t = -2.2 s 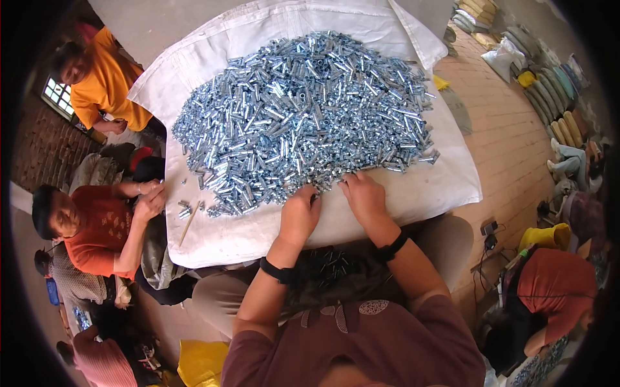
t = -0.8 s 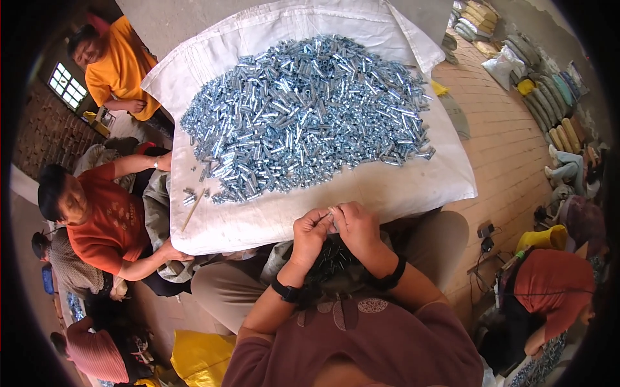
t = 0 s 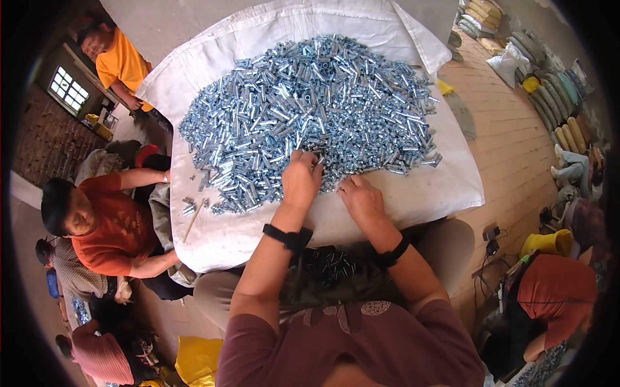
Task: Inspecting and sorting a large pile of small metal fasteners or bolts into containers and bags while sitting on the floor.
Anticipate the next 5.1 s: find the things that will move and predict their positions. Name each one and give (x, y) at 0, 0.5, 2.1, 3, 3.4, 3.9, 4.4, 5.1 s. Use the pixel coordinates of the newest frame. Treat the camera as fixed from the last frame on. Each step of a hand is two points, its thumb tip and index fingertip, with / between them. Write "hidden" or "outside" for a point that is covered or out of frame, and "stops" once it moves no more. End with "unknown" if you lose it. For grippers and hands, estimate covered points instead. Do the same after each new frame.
silver metal anchor sleeve: hidden hidden hidden hidden hidden (313, 194) (337, 212) (338, 217)
left hand: (319, 168)/(314, 164) (336, 219)/(335, 214) (335, 222)/(338, 220) (313, 174)/(308, 170) (308, 173)/(302, 168) (311, 188)/(310, 190) (331, 219)/(331, 210) (331, 220)/(336, 215)
right hand: (340, 194)/(346, 188) (349, 204)/(345, 207) (349, 212)/(348, 217) (353, 183)/(358, 179) (355, 183)/(361, 180) (344, 193)/(345, 189) (353, 203)/(347, 202) (347, 209)/(351, 211)

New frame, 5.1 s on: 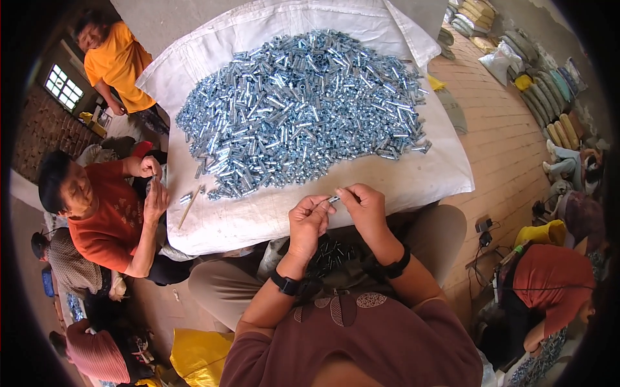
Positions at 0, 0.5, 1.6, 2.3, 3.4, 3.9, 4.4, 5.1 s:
silver metal anchor sleeve: hidden hidden (309, 189) (332, 201) hidden hidden hidden hidden
left hand: (325, 203)/(329, 198) (325, 204)/(328, 199) (311, 192)/(309, 186) (326, 205)/(328, 202) (294, 176)/(293, 168) (288, 169)/(286, 163) (291, 163)/(290, 159) (326, 196)/(328, 192)
right hand: (340, 192)/(344, 194) (331, 198)/(338, 202) (338, 179)/(338, 176) (342, 192)/(339, 196) (327, 165)/(332, 163) (330, 165)/(334, 161) (338, 163)/(340, 161) (339, 185)/(336, 189)

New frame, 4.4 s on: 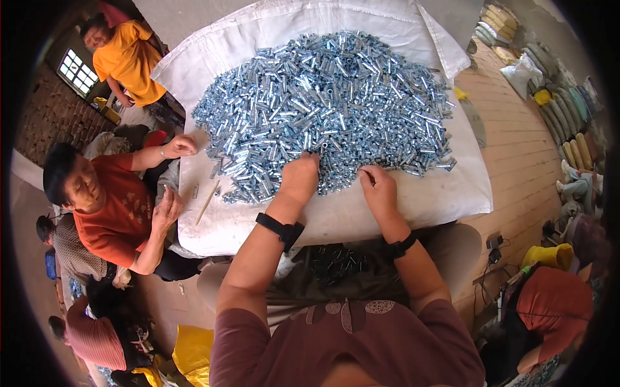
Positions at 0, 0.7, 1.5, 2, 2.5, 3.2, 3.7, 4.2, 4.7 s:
silver metal anchor sleeve: hidden hidden hidden hidden (347, 188) (355, 210) hidden hidden hidden
left hand: (311, 169)/(310, 165) (347, 209)/(349, 205) (345, 214)/(348, 214) (330, 152)/(335, 144) (346, 194)/(346, 188) (354, 215)/(356, 214) (354, 210)/(350, 204) (353, 165)/(348, 159) (355, 209)/(356, 202)
right hand: (361, 174)/(362, 171) (362, 199)/(358, 202) (356, 213)/(355, 209) (350, 184)/(355, 182) (365, 184)/(360, 182) (362, 207)/(365, 206) (374, 185)/(377, 182) (376, 178)/(381, 175) (371, 193)/(367, 194)

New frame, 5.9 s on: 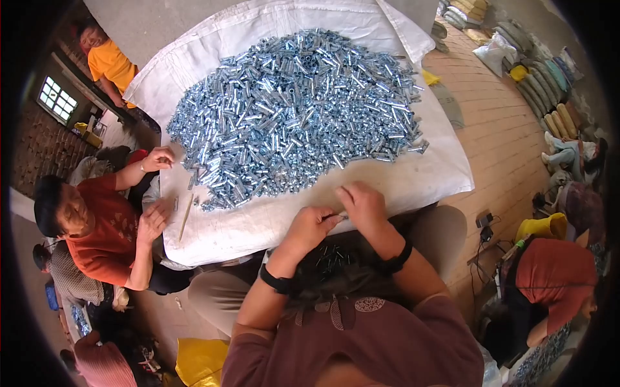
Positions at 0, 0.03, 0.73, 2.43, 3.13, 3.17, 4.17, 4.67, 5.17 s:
silver metal anchor sleeve: hidden hidden (313, 188) (333, 222) hidden hidden hidden hidden hidden
left hand: (335, 215)/(333, 209) (336, 217)/(332, 211) (327, 184)/(328, 182) (327, 223)/(328, 216) (291, 153)/(294, 150) (292, 154)/(294, 151) (324, 211)/(326, 205) (326, 217)/(328, 212) (323, 211)/(326, 206)
right hand: (339, 189)/(345, 190) (342, 184)/(347, 184) (348, 176)/(345, 172) (337, 209)/(337, 219) (345, 171)/(353, 169) (346, 171)/(353, 169) (339, 196)/(331, 195) (334, 205)/(337, 205) (328, 207)/(332, 205)

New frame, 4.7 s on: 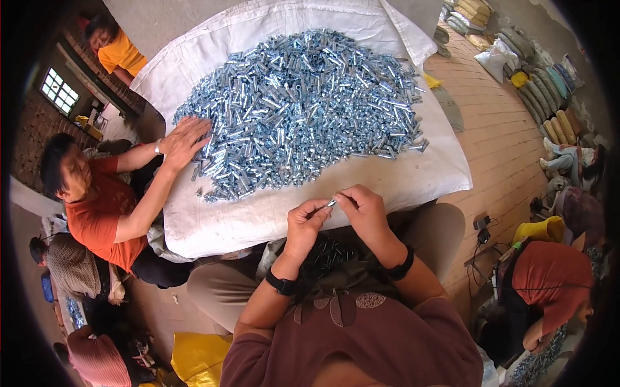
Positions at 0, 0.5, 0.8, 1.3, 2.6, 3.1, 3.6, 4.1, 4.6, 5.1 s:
silver metal anchor sleeve: hidden hidden hidden hidden (328, 206) (330, 209) (330, 208) (331, 210) (333, 220) hidden
left hand: (329, 210)/(331, 204) (326, 204)/(330, 199) (314, 189)/(311, 187) (291, 169)/(287, 161) (327, 212)/(328, 203) (329, 214)/(331, 206) (329, 214)/(331, 207) (326, 212)/(330, 208) (323, 211)/(326, 212) (280, 169)/(281, 163)
right hand: (338, 198)/(340, 198) (332, 200)/(336, 198) (347, 164)/(356, 164) (344, 166)/(348, 164) (335, 202)/(333, 195) (337, 204)/(333, 199) (340, 200)/(334, 202) (334, 206)/(335, 203) (334, 193)/(338, 190) (334, 169)/(342, 166)

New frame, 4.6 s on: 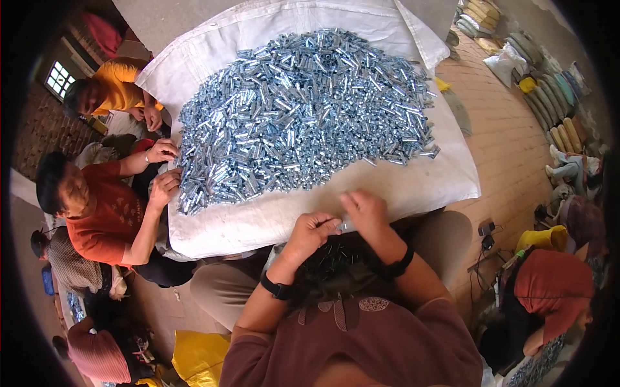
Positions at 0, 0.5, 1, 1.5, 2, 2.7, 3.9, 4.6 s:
silver metal anchor sleeve: hidden hidden (324, 203) (332, 211) (335, 214) (335, 215) hidden hidden
left hand: (332, 216)/(335, 217) (289, 171)/(290, 165) (322, 209)/(322, 204) (329, 218)/(331, 214) (328, 218)/(332, 216) (332, 218)/(337, 218) (295, 195)/(294, 189) (323, 215)/(324, 210)
right hand: (344, 198)/(348, 195) (344, 172)/(352, 170) (339, 197)/(330, 192) (339, 206)/(336, 203) (342, 207)/(336, 209) (338, 216)/(340, 208) (345, 174)/(351, 169) (337, 197)/(333, 199)

